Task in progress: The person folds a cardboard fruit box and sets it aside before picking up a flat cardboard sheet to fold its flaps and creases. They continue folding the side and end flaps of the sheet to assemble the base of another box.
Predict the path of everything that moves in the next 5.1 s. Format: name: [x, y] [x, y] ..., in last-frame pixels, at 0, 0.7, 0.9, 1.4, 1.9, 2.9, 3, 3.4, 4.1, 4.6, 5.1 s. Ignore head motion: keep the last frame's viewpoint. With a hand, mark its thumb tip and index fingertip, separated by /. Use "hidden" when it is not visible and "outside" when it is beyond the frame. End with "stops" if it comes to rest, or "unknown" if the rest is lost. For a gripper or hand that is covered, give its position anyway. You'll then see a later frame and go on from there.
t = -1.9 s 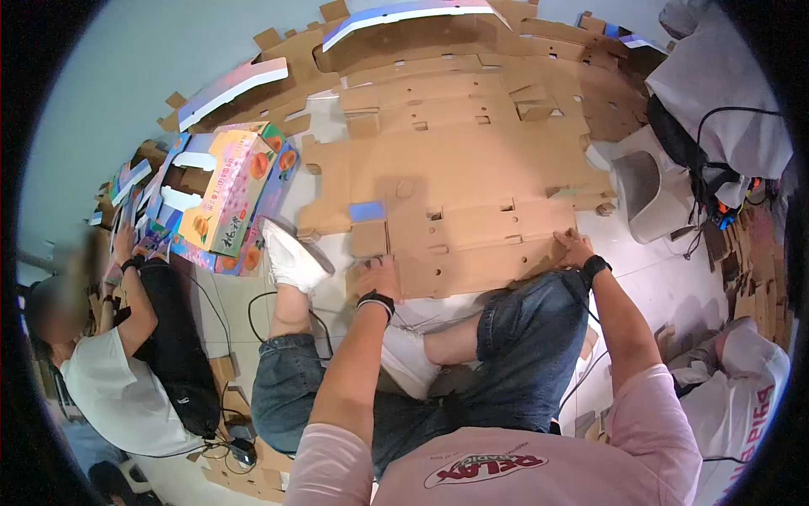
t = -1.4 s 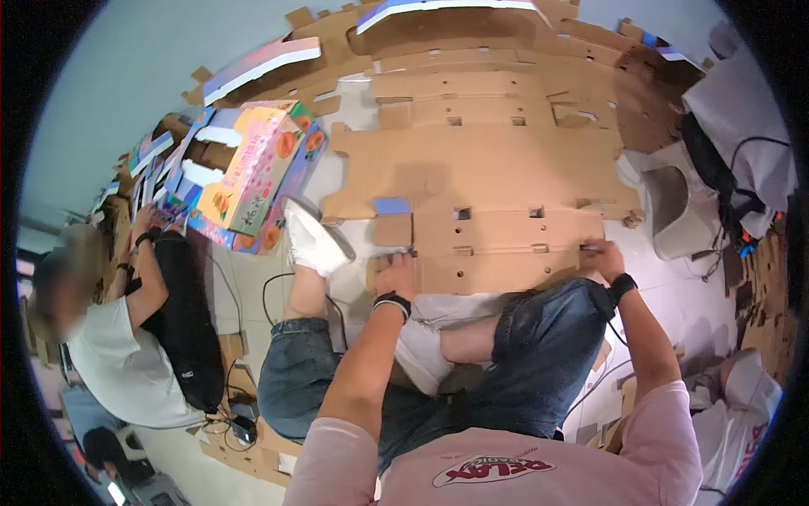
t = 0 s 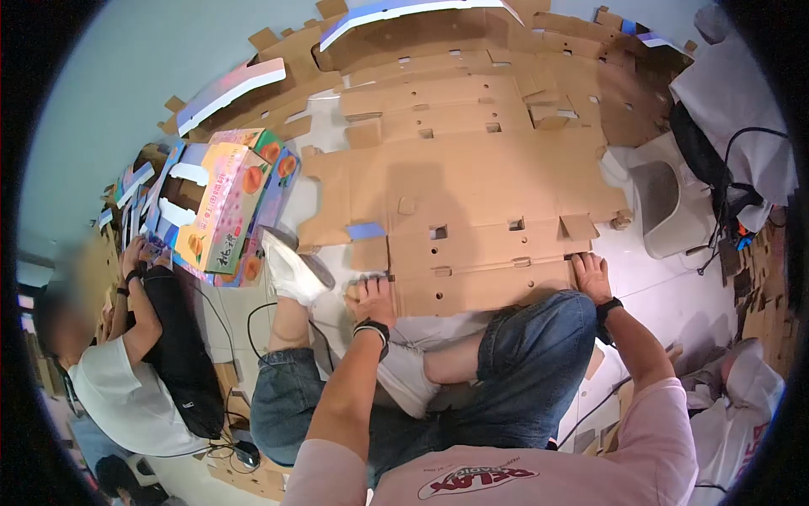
flattened brown cardboard box sheet: [460, 185] [459, 184] [455, 185] [452, 189] [454, 183] [460, 181] [460, 182] [455, 178] [457, 183] [436, 177] [444, 178]
left hand: [387, 304]/[381, 280] [393, 308]/[385, 281] [395, 313]/[388, 280] [394, 316]/[389, 281] [419, 326]/[406, 282] [422, 281]/[390, 241] [421, 274]/[390, 238] [417, 269]/[390, 237] stops
right hand: [574, 279]/[577, 254] [573, 281]/[579, 252] [576, 278]/[578, 252] [578, 273]/[580, 253] [577, 278]/[580, 249] [601, 262]/[618, 239] [610, 243]/[625, 215] [558, 235]/[570, 200] [532, 141]/[545, 120] [373, 162]/[361, 130] [380, 185]/[377, 153]

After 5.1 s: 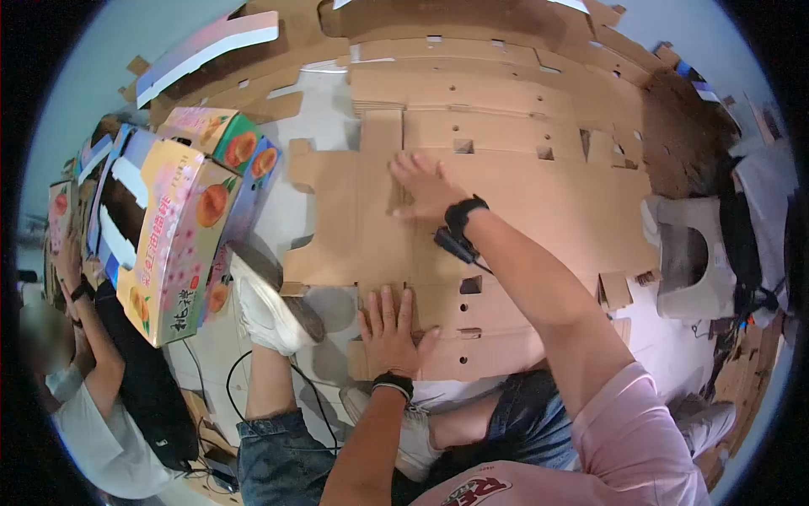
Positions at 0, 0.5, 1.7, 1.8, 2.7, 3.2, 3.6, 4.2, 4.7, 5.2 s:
flattened brown cardboard box sheet: [487, 221] [502, 225] [587, 241] stops
colorful peach-print cardboard fruit box: [159, 230] [159, 230] [159, 230] [159, 230] [238, 258] [431, 332] [449, 341] [477, 371] [494, 385] [496, 378]
left hand: [438, 331]/[406, 291] [433, 329]/[408, 291] [285, 381]/[232, 343] [249, 360]/[181, 319] [337, 394]/[291, 368] [460, 435]/[461, 419] [460, 444]/[468, 430] [465, 478]/[474, 451] [551, 454]/[540, 439] [553, 443]/[542, 431]
right hand: [398, 215]/[395, 165] [587, 323]/[615, 288] [492, 393]/[503, 337] [481, 391]/[503, 334] [487, 375]/[499, 333] [531, 390]/[524, 370] [534, 394]/[514, 371] [524, 457]/[526, 415] [519, 475]/[532, 429] [517, 472]/[530, 420]

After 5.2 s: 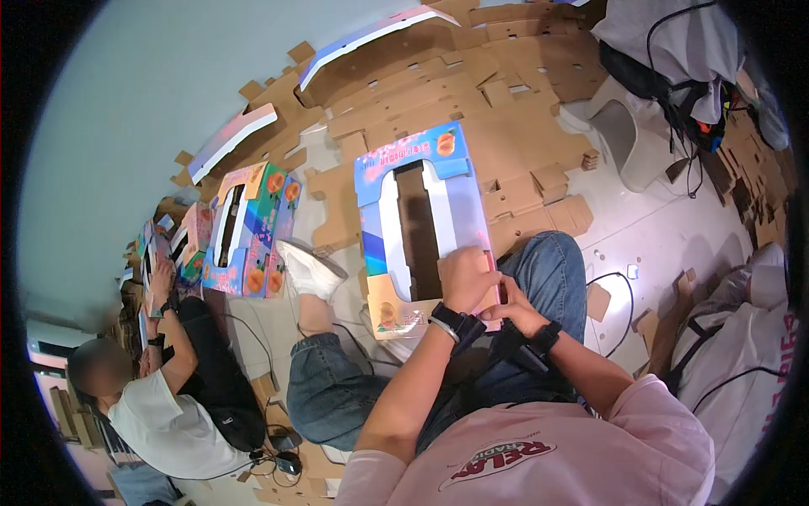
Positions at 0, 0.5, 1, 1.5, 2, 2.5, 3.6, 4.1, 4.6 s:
colorful peach-print cardboard fruit box: [425, 229] [419, 231] [412, 247] [389, 253] [309, 251] [325, 246] [379, 257] [421, 253] [421, 256]
left hand: [499, 272]/[482, 263] [498, 279]/[485, 267] [388, 309]/[383, 298] [412, 313]/[409, 298] [403, 314]/[356, 294] [408, 318]/[358, 302] [371, 354]/[362, 316] [389, 349]/[379, 310] [373, 339]/[370, 307]
right hand: [484, 313]/[492, 278] [486, 318]/[489, 280] [491, 298]/[481, 279] [497, 254]/[496, 227] [381, 318]/[365, 274] [383, 306]/[397, 288] [507, 247]/[493, 237] [503, 278]/[490, 264] [499, 282]/[486, 266]

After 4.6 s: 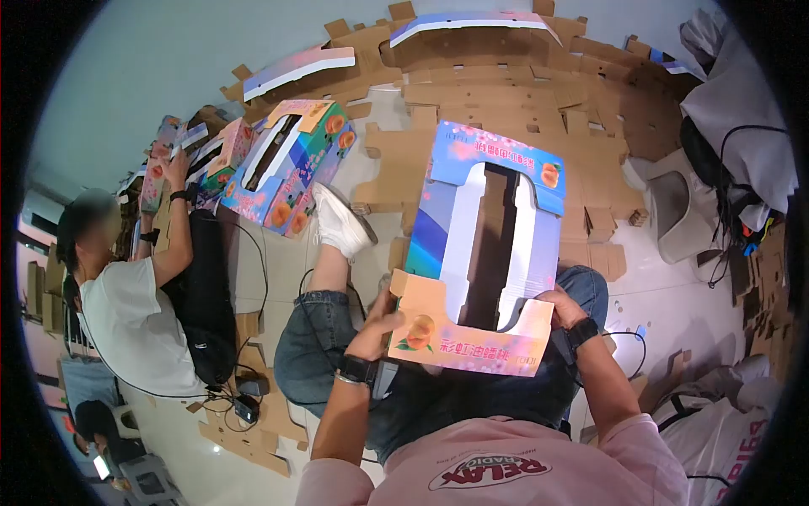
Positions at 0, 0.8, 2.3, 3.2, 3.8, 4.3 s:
colorful peach-print cardboard fruit box: [484, 248] [480, 244] [382, 203] [334, 134] [521, 284] [535, 204]
left hand: [404, 314]/[404, 281] [404, 295]/[410, 274] [366, 262]/[367, 251] [373, 230]/[305, 206] [506, 315]/[512, 219] [491, 255]/[534, 207]
right hand: [535, 298]/[525, 279] [553, 297]/[532, 267] [556, 292]/[552, 278] [545, 309]/[578, 262] [665, 327]/[684, 242] [638, 327]/[677, 247]

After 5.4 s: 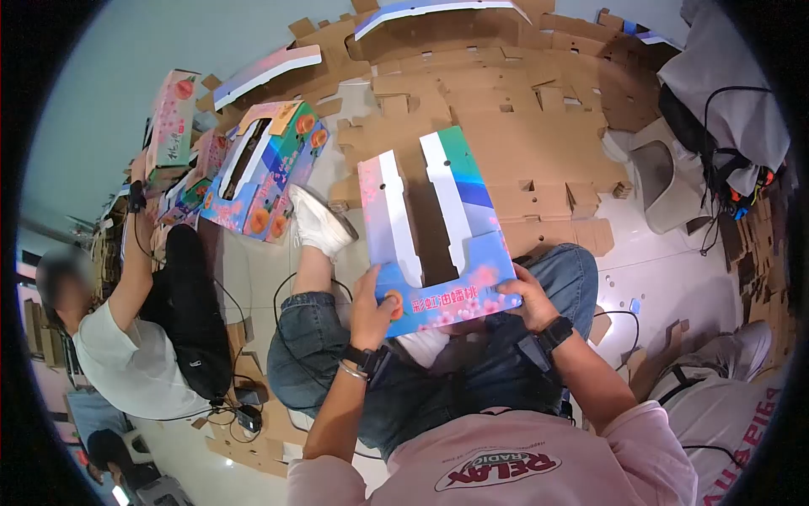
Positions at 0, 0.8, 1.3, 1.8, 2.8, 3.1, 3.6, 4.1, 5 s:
colorful peach-print cardboard fruit box: [436, 230] [435, 234] [436, 235] [447, 236] [458, 242] [452, 248] [441, 224] [401, 208] [453, 191]
left hand: [382, 298]/[377, 265] [375, 282]/[370, 263] [382, 277]/[373, 256] [513, 280]/[491, 254] [441, 288]/[424, 248] [397, 313]/[395, 299] [411, 324]/[416, 293] [406, 310]/[358, 255] [437, 293]/[412, 229]
right hand: [502, 287]/[499, 265] [502, 292]/[503, 266] [501, 301]/[499, 265] [492, 330]/[505, 279] [500, 333]/[506, 284] [501, 333]/[506, 285] [534, 288]/[523, 251] [475, 276]/[486, 233] [465, 267]/[465, 246]

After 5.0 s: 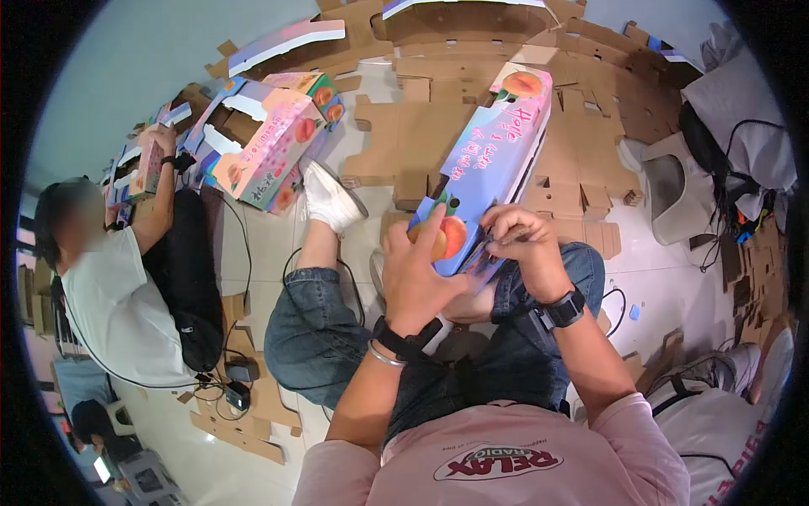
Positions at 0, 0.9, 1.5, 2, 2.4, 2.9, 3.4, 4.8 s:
colorful peach-print cardboard fruit box: [487, 175] [452, 187] [461, 191] [497, 203] [494, 196] [473, 203] [509, 106] [472, 151]
left hand: [459, 277]/[441, 208] [396, 278]/[369, 228] [384, 319]/[360, 251] [438, 230]/[378, 214] [450, 240]/[406, 238] [404, 274]/[405, 251] [422, 292]/[420, 276] [414, 254]/[396, 248]
right hand: [491, 253]/[494, 231] [523, 233]/[509, 232] [508, 258]/[492, 244] [532, 251]/[518, 250] [512, 253]/[506, 248] [523, 246]/[515, 237] [539, 175]/[527, 169] [572, 223]/[587, 204]

